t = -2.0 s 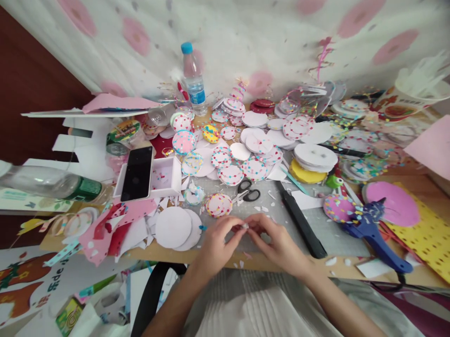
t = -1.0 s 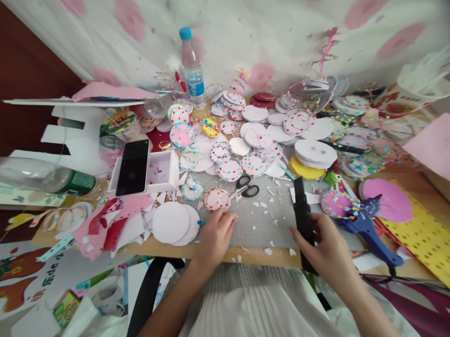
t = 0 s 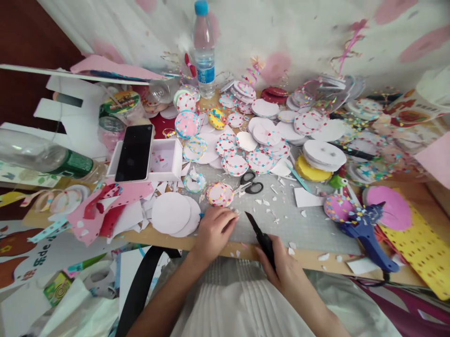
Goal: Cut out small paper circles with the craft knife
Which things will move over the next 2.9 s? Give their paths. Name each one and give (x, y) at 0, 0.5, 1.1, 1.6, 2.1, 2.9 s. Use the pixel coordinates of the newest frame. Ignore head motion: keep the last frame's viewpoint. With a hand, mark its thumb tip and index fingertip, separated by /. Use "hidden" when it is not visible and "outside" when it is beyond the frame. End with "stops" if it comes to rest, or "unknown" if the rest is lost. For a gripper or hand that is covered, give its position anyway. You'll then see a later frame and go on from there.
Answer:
black craft knife: (267, 247) (263, 244) (262, 242) (260, 243) (266, 243) (284, 210)
small white paper piece: (236, 213) (236, 212) (235, 211) (235, 212) (236, 213) (246, 221)
left hand: (236, 218)/(239, 217) (235, 216)/(238, 216) (233, 216)/(238, 215) (233, 216)/(238, 217) (233, 215)/(238, 217) (234, 226)/(249, 225)
right hand: (260, 249)/(259, 244) (259, 248)/(258, 245) (260, 247)/(259, 248) (260, 248)/(257, 249) (262, 245)/(260, 242) (279, 213)/(283, 207)

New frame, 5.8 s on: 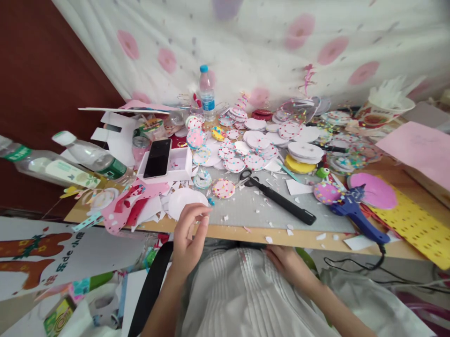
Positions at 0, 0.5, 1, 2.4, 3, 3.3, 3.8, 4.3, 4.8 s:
small white paper piece: hidden (254, 207) (249, 200) (253, 199) (252, 201) (252, 201) (246, 204) stops
left hand: (206, 219)/(211, 213) (253, 211)/(250, 221) (248, 201)/(247, 218) (247, 194)/(250, 207) (232, 209)/(240, 207) (241, 201)/(238, 210) (243, 198)/(243, 213) (247, 202)/(247, 212) (245, 205)/(243, 215)
right hand: (265, 251)/(262, 250) (256, 197)/(256, 210) (251, 189)/(253, 209) (254, 190)/(259, 209) (252, 192)/(260, 210) (254, 199)/(260, 211) (249, 201)/(250, 214) (249, 196)/(255, 210) (244, 199)/(251, 212)

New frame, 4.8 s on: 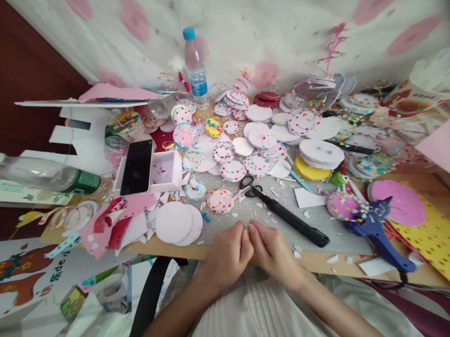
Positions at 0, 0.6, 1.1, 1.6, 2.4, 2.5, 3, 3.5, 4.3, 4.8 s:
small white paper piece: (247, 227) (243, 230) (253, 233) (253, 228) (250, 243) (253, 246) (251, 230) (251, 225) (247, 222) (247, 225)
left hand: (246, 233)/(244, 246) (239, 229)/(243, 244) (251, 238)/(253, 237) (251, 229)/(245, 251) (250, 245)/(250, 258) (252, 248)/(252, 259) (253, 233)/(247, 234) (250, 228)/(248, 246) (245, 226)/(243, 242) (248, 229)/(244, 244)
right hand: (245, 228)/(255, 247) (268, 228)/(277, 249) (258, 255)/(270, 258) (254, 239)/(259, 254) (254, 248)/(264, 262) (255, 237)/(269, 257) (270, 225)/(278, 234) (253, 227)/(258, 242) (248, 233)/(250, 241) (248, 234)/(252, 244)

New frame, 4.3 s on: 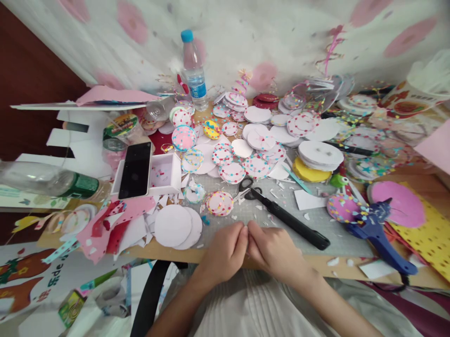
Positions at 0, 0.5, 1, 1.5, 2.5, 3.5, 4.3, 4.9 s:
black craft knife: (293, 223) (293, 223) (293, 223) (293, 223) (293, 223) (293, 223) (288, 220) (302, 226)
small white paper piece: (247, 226) (247, 228) (247, 229) (251, 238) (251, 226) (246, 230) (242, 224) (242, 223)
left hand: (245, 229)/(243, 245) (248, 233)/(245, 247) (250, 231)/(242, 243) (249, 241)/(244, 248) (248, 230)/(248, 242) (246, 233)/(252, 242) (241, 228)/(247, 223) (240, 226)/(245, 222)
right hand: (248, 236)/(251, 244) (248, 237)/(252, 248) (255, 224)/(263, 239) (251, 241)/(261, 254) (252, 234)/(256, 245) (255, 239)/(244, 229) (279, 226)/(277, 214) (297, 232)/(294, 213)

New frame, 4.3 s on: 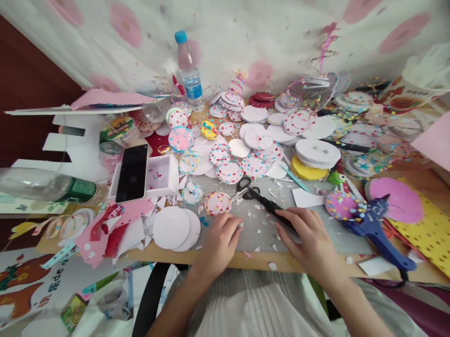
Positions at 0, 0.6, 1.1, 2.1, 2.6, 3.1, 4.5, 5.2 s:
black craft knife: (286, 219) (300, 225) (272, 247) (271, 250) (269, 250) (266, 247) (267, 247) (269, 253)
small white paper piece: (240, 225) (240, 224) (237, 222) (239, 216) stops
left hand: (240, 228)/(245, 224) (239, 227)/(243, 223) (237, 225)/(240, 223) (236, 220)/(242, 214) stops
right hand: (277, 225)/(275, 213) (295, 231)/(292, 213) (275, 253)/(264, 231) (272, 259)/(261, 234) (269, 260)/(259, 233) (268, 259)/(257, 232) (266, 254)/(255, 232) (265, 254)/(254, 232)

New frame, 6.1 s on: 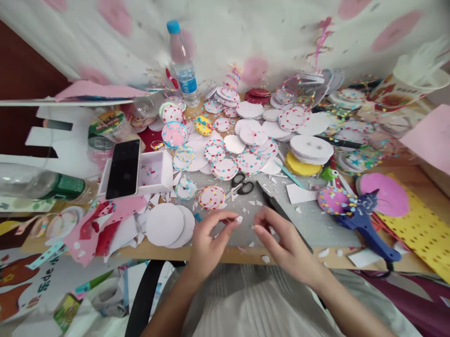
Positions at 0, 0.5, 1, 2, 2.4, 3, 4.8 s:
small white paper piece: (239, 219) (241, 227) (244, 226) (245, 226) (245, 228) (246, 232) hidden
left hand: (236, 222)/(237, 217) (238, 227)/(245, 225) (240, 230)/(245, 225) (239, 222)/(246, 237) (244, 217)/(244, 239) (241, 229)/(247, 245) (231, 219)/(235, 216)
right hand: (256, 225)/(258, 233) (245, 227)/(248, 242) (249, 229)/(261, 240) (250, 232)/(259, 250) (251, 237)/(260, 246) (248, 238)/(253, 247) unknown

